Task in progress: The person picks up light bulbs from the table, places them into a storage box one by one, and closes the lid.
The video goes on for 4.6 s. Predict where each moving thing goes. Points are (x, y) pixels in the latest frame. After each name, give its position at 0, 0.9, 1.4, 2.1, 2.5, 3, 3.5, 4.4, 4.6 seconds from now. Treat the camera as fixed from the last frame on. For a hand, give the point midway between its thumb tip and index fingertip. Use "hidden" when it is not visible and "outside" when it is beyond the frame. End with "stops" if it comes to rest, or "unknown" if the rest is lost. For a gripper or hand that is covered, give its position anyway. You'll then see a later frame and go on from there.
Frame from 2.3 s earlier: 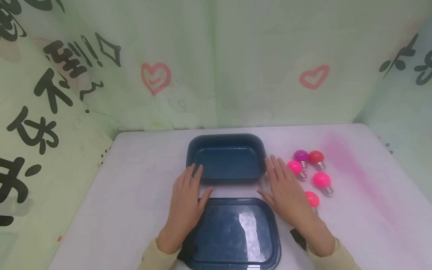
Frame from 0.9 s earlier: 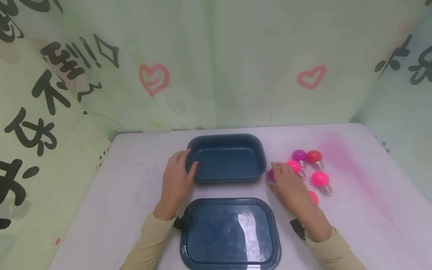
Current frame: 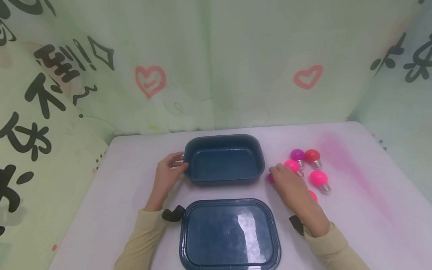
purple light bulb: (272, 178) (272, 178) (270, 169) (264, 160) (251, 159) (231, 160) (217, 162) (201, 167) (200, 167)
right hand: (276, 182) (275, 181) (273, 171) (267, 162) (254, 160) (235, 161) (221, 162) (206, 168) (206, 167)

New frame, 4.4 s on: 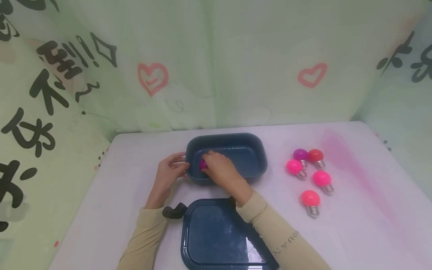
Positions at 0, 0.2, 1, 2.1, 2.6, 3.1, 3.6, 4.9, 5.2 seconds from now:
pink light bulb: (296, 169) (296, 169) (296, 169) (296, 169) (296, 169) hidden hidden (292, 160) (292, 160)
right hand: (209, 165) (209, 165) (212, 160) (238, 157) (253, 155) (266, 155) (277, 156) (293, 159) (294, 159)

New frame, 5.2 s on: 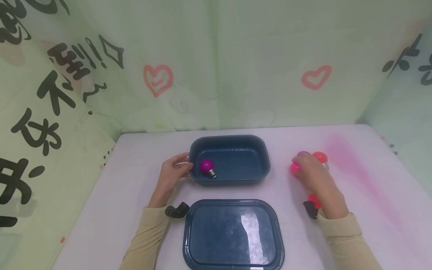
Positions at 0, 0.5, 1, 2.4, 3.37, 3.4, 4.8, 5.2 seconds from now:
pink light bulb: (296, 168) (295, 165) (285, 155) (250, 154) (230, 159) (229, 160) (220, 165) (220, 167)
right hand: (298, 167) (300, 163) (287, 155) (254, 152) (235, 158) (235, 158) (225, 163) (224, 161)

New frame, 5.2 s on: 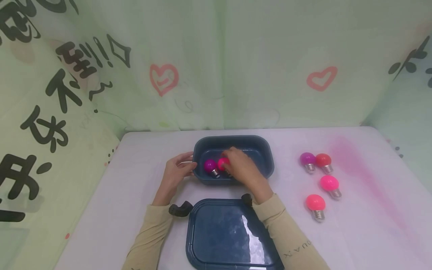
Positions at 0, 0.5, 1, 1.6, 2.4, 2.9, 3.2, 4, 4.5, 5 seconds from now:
right hand: (228, 159) (234, 156) (246, 155) (263, 151) (282, 152) (290, 152) (295, 153) (303, 156) (306, 159) (306, 163)

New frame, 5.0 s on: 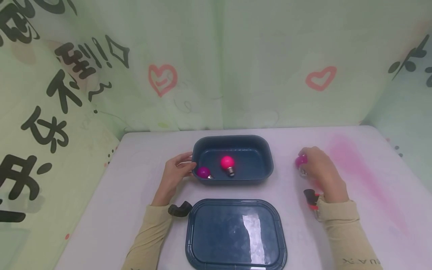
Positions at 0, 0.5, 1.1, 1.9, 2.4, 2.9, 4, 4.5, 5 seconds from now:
purple light bulb: (302, 163) (301, 162) (294, 155) (276, 151) (264, 152) (254, 158) (245, 162) stops
right hand: (305, 162) (304, 160) (296, 156) (280, 151) (268, 152) (259, 155) (252, 158) (256, 156) (262, 158)

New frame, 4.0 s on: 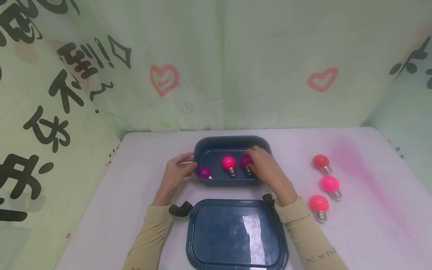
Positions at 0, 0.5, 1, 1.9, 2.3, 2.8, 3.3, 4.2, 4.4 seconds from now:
right hand: (253, 159) (257, 158) (263, 159) (277, 167) (284, 173) (294, 180) (302, 189) (312, 203) (313, 203)

